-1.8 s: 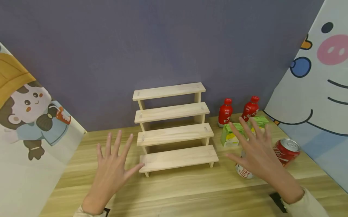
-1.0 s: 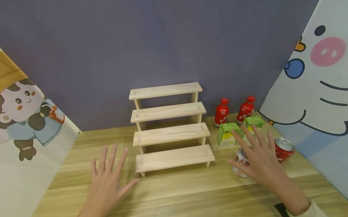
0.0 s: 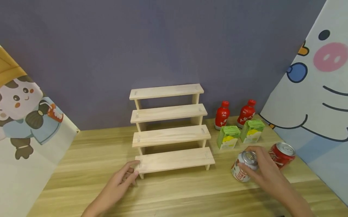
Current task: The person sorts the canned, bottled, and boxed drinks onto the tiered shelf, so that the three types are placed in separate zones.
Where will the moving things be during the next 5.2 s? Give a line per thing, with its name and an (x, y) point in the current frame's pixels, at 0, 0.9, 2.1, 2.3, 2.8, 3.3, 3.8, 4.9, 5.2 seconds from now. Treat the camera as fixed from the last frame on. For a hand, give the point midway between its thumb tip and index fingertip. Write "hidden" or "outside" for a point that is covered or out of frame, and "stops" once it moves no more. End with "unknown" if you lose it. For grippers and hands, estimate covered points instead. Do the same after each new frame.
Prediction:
white Coca-Cola can: (244, 166) (244, 165) (246, 164) (247, 160) (232, 151) (218, 142) (209, 133) (184, 115) (174, 106)
right hand: (245, 160) (248, 163) (250, 164) (253, 163) (239, 154) (224, 144) (213, 134) (187, 114) (177, 103)

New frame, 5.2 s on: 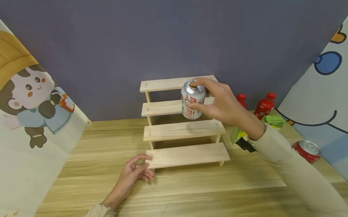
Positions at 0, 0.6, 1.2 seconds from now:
white Coca-Cola can: (193, 99) (176, 81) (164, 68)
right hand: (192, 96) (173, 75) (160, 58)

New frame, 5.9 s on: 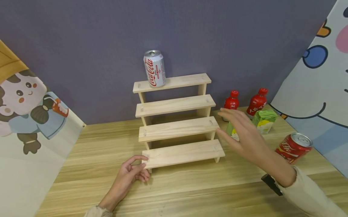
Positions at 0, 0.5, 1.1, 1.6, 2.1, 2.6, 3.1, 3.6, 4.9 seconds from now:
red Coca-Cola can: (294, 148) (294, 148) (294, 148) (294, 148) (290, 147) (290, 147) (290, 148) (290, 148) (285, 144)
right hand: (219, 123) (243, 129) (282, 133) (300, 138) (300, 144) (300, 146) (300, 148) (300, 148) (294, 143)

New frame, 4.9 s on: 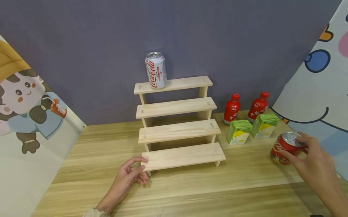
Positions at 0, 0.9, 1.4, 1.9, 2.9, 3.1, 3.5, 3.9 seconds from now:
red Coca-Cola can: (288, 148) (279, 136) (271, 130) (265, 120) (236, 99) (231, 94) (221, 88) (213, 79)
right hand: (296, 147) (288, 133) (277, 127) (273, 119) (243, 97) (238, 92) (226, 85) (217, 73)

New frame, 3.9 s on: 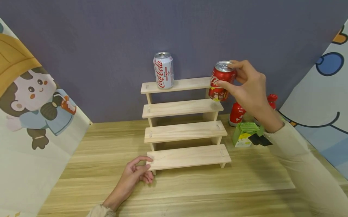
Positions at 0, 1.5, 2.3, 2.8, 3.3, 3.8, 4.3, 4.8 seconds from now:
red Coca-Cola can: (222, 81) (204, 67) stops
right hand: (226, 75) (205, 54) (211, 61) (214, 71) (222, 81) (228, 89) (234, 105) (240, 118)

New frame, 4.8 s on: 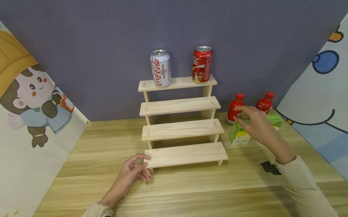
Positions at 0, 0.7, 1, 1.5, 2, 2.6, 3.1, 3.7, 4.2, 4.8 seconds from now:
green and yellow juice box: (240, 133) (240, 133) (241, 132) (242, 131) (241, 131) (237, 131) (234, 130) (231, 127) (231, 118) (219, 112)
right hand: (238, 116) (242, 126) (242, 127) (242, 127) (244, 127) (243, 128) (241, 125) (238, 123) (240, 116) (231, 110)

